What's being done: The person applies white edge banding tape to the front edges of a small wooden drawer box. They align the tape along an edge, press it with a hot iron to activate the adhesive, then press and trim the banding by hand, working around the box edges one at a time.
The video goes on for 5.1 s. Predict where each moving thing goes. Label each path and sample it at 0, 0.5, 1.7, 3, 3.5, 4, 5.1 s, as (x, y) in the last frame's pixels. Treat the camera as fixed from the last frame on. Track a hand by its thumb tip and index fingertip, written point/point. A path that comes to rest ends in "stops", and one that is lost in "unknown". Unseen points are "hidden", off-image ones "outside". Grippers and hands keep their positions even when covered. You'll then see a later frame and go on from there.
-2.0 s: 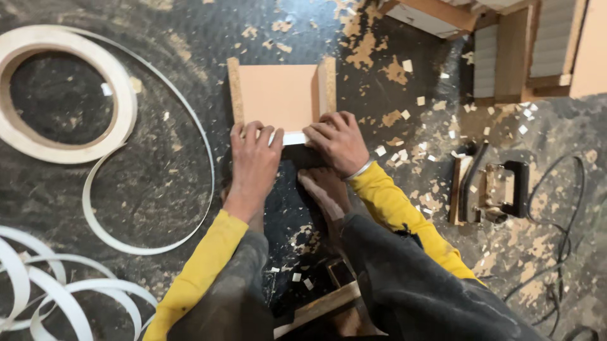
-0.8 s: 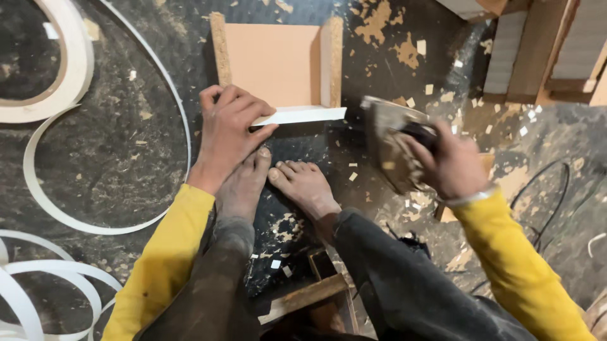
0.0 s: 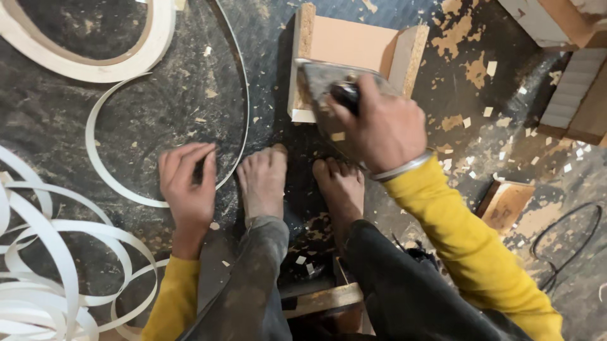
small wooden drawer box: (353, 59) (353, 59) (353, 59) (339, 65) (337, 67) (340, 69) (390, 36)
metal clothes iron with black handle: (341, 102) (304, 89) (363, 124) (532, 230) stops
long white edge banding tape: (237, 159) (237, 159) (237, 159) (237, 159) (237, 159) (237, 159) (252, 135)
short white edge banding strip: (305, 117) (305, 117) (305, 117) (341, 116) (374, 33) stops
left hand: (215, 156)/(213, 144) (222, 151)/(224, 142) (237, 153)/(237, 141) (316, 59)/(282, 23) (220, 32)/(249, 20) (267, 65)/(264, 54) (245, 126)/(238, 122)
right hand: (333, 105)/(361, 93) (258, 93)/(294, 82) (328, 152)/(328, 138) (352, 86)/(384, 55) (421, 80)/(400, 50) (404, 113)/(402, 93) (377, 108)/(380, 84)

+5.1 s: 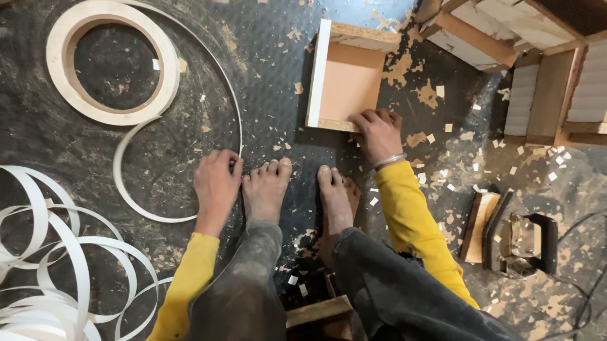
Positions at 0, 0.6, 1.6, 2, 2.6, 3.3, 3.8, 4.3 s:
long white edge banding tape: (237, 161) (212, 93) (250, 117) (240, 102) (260, 116) (264, 111) (264, 109) (284, 118)
left hand: (241, 161)/(234, 158) (131, 59)/(134, 61) (318, 143)/(323, 125) (294, 130)/(306, 113) (342, 145)/(348, 128) (315, 136)/(322, 132) (320, 140)/(323, 135) (322, 147)/(332, 133)
right hand: (353, 137)/(352, 117) (334, 165)/(339, 148) (338, 147)/(339, 125) (356, 142)/(360, 129) (355, 145)/(359, 132) (360, 150)/(366, 136) (358, 148)/(365, 136) (356, 163)/(361, 139)

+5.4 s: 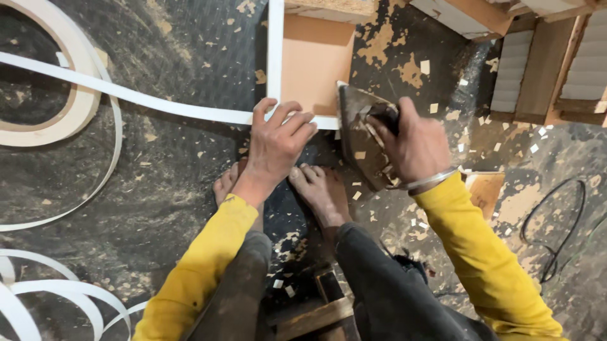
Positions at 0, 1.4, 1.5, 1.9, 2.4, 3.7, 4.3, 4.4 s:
metal clothes iron with black handle: (372, 133) (326, 108) (349, 117) (361, 125) (317, 121) (467, 203) (495, 217) (495, 217)
long white edge banding tape: (199, 112) (170, 98) (163, 96) (187, 102) (133, 152) (75, 141) stops
left hand: (306, 132)/(310, 126) (269, 118)/(262, 111) (269, 118)/(259, 108) (271, 121)/(264, 113) (202, 115)/(200, 115) (297, 135)/(304, 115) (289, 97)/(279, 67) (282, 77)/(256, 42)
right hand: (370, 130)/(397, 123) (313, 93)/(344, 91) (338, 98)/(368, 97) (358, 108)/(391, 109) (298, 117)/(324, 111) (292, 202)/(282, 192) (306, 116)/(317, 84) (293, 109)/(305, 77)

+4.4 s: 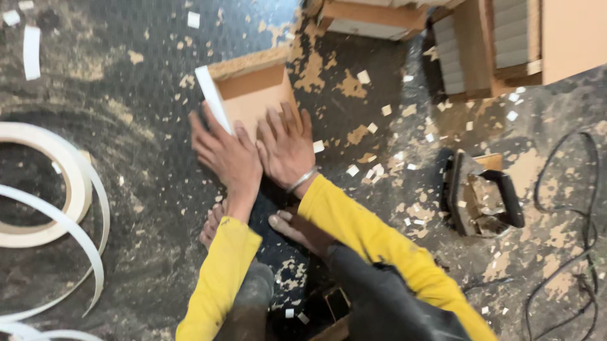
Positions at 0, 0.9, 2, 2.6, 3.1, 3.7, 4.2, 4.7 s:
small wooden drawer box: (251, 104) (261, 109) (261, 107) (263, 110) (262, 107) (233, 128) (178, 30) (256, 93)
left hand: (237, 124)/(205, 103) (236, 122)/(216, 108) (206, 107)/(209, 99) (211, 113)/(217, 104) (213, 121)/(212, 115) (216, 153)/(196, 142) (171, 60)/(140, 55) (216, 79)/(225, 49)
right hand: (259, 147)/(260, 117) (341, 95)/(345, 77) (315, 88)/(303, 78) (318, 140)/(320, 142) (321, 141)/(325, 147) (369, 149)/(382, 152) (351, 165)/(358, 172) (361, 173)/(365, 156)

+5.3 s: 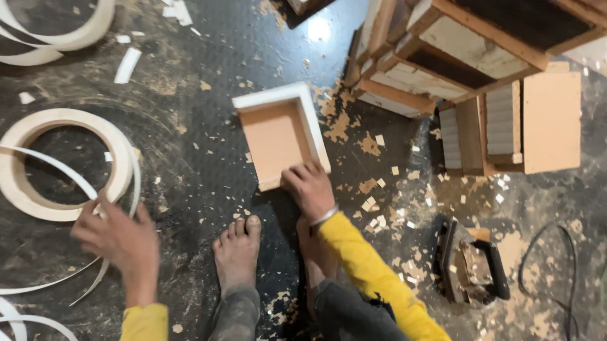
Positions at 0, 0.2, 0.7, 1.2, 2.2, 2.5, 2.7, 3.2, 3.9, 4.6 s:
small wooden drawer box: (283, 138) (288, 145) (288, 147) (288, 147) (288, 147) (289, 145) (290, 143) (287, 147) (283, 149) (282, 151)
long white edge banding tape: (83, 185) (88, 195) (69, 230) (198, 194) (223, 190) (233, 187) (231, 179) (227, 191) (241, 194) (238, 200)
left hand: (143, 206)/(108, 191) (124, 218)/(105, 214) (125, 197)/(133, 179) (245, 203)/(240, 206) (286, 197)/(287, 182) (288, 203)/(292, 187) (283, 199)/(289, 184) (286, 205)/(293, 187) (284, 209)/(289, 195) (292, 208)/(295, 195)
right hand: (288, 182)/(284, 173) (282, 194)/(281, 181) (262, 225)/(267, 185) (298, 216)/(293, 198) (319, 203)/(318, 180) (307, 207)/(310, 187) (302, 204)/(302, 187) (313, 199)/(311, 187) (313, 201)/(308, 191) (314, 204)/(311, 192)

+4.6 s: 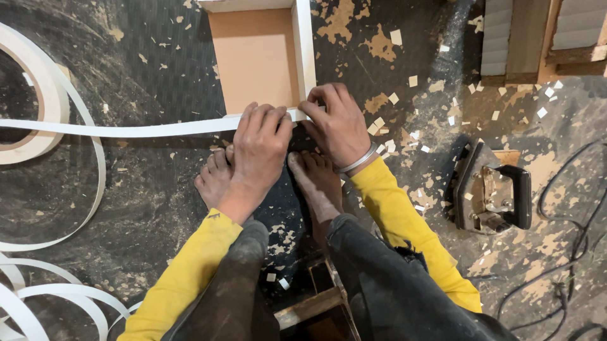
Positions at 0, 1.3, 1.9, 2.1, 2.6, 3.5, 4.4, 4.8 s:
metal clothes iron with black handle: (492, 189) (386, 133) (364, 120) (342, 116) (299, 112) (362, 119) (308, 115) (300, 111)
long white edge banding tape: (180, 128) (180, 129) (157, 134) (152, 135) (144, 133) (147, 138) (141, 135) (151, 129)
left hand: (283, 131)/(285, 115) (296, 121)/(295, 114) (250, 137)/(257, 125) (243, 138)/(248, 126) (241, 133)/(241, 126) (249, 133)/(243, 118) (245, 133)/(238, 113) (253, 163)/(230, 114)
right hand: (310, 126)/(305, 110) (369, 124)/(386, 113) (337, 110)/(364, 102) (314, 108)/(343, 99) (261, 103)/(300, 100) (339, 111)/(366, 101) (273, 105)/(305, 94) (265, 102)/(302, 96)

